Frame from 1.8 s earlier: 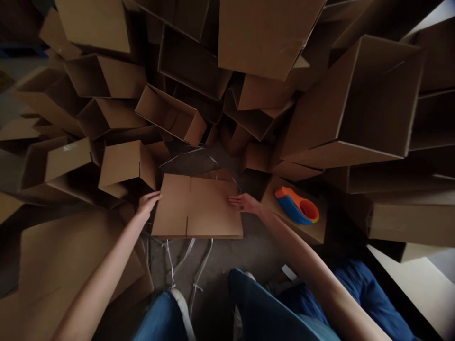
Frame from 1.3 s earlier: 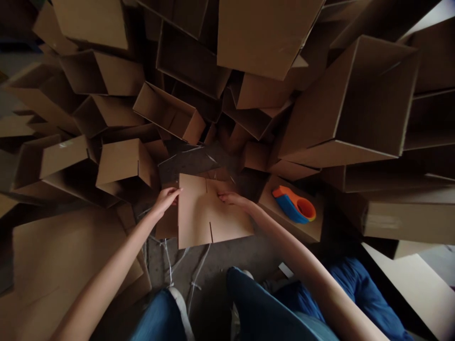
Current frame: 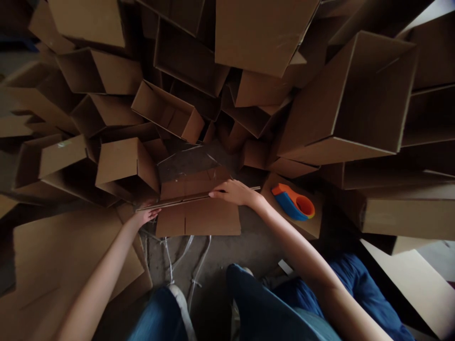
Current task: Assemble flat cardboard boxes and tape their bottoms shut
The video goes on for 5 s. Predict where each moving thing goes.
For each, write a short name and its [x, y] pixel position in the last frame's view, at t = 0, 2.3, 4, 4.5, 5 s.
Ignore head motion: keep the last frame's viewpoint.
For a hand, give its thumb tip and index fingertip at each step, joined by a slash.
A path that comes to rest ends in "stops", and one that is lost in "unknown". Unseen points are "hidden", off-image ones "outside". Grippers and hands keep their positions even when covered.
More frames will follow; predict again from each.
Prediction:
right hand: [209, 194]/[211, 196] [212, 174]/[214, 175] [207, 185]/[210, 187] [236, 187]/[248, 169] [227, 186]/[227, 177]

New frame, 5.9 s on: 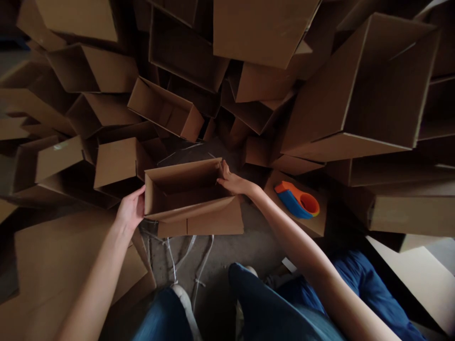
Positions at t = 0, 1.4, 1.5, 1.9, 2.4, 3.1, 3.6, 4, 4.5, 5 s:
left hand: [147, 188]/[154, 183] [172, 192]/[166, 185] [174, 192]/[169, 186] [172, 193]/[165, 187] [172, 193]/[164, 186] [173, 191]/[165, 184] [172, 189]/[164, 182] unknown

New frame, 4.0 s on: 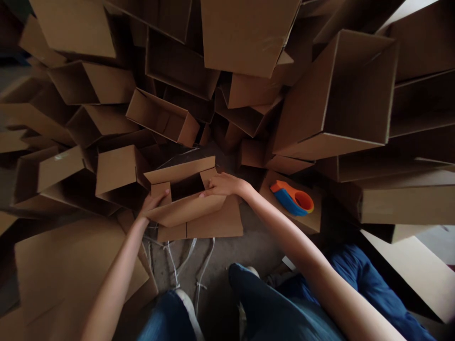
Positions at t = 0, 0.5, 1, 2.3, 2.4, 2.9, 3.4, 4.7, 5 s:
right hand: [198, 196]/[212, 196] [199, 192]/[212, 192] [196, 191]/[209, 194] [198, 200]/[197, 163] [201, 208]/[197, 166] [207, 205]/[198, 170] [207, 208]/[203, 190] [200, 191]/[203, 188] [200, 189]/[201, 187]

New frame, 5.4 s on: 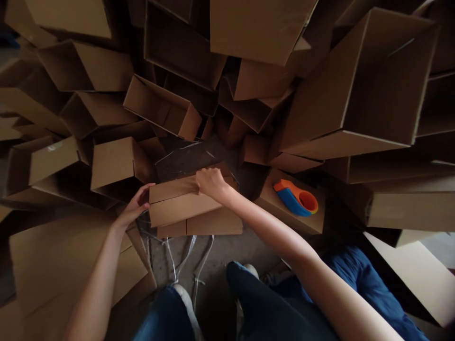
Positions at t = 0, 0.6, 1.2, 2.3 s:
left hand: [149, 205]/[155, 185] [155, 210]/[156, 192] [158, 210]/[154, 203] [165, 211]/[153, 219]
right hand: [201, 191]/[200, 182] [205, 195]/[202, 185] [204, 197]/[202, 183] [223, 183]/[227, 191]

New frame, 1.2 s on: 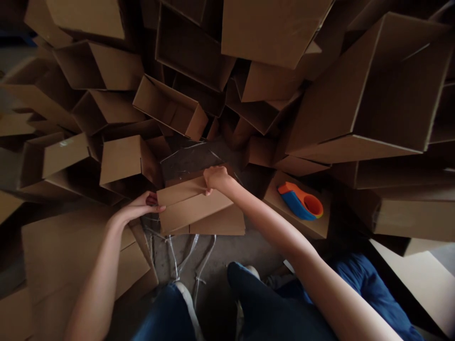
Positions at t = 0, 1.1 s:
left hand: [164, 208]/[159, 200] [170, 208]/[158, 216]
right hand: [208, 196]/[207, 183] [228, 183]/[231, 191]

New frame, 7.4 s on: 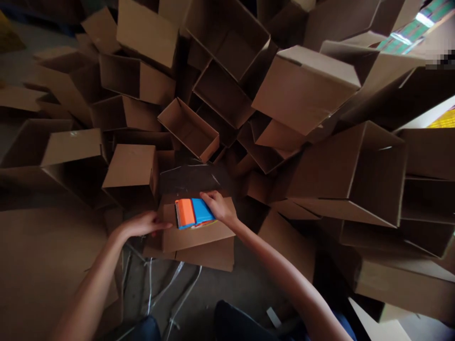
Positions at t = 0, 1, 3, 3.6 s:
orange and blue tape dispenser: [196, 212] [209, 211] [209, 208] [200, 208]
left hand: [170, 223]/[155, 230] [195, 212]/[195, 226] [189, 205]/[185, 222] [179, 203]/[171, 220]
right hand: [201, 192]/[210, 202] [209, 192]/[214, 203] [212, 192]/[217, 203] [208, 191]/[211, 207]

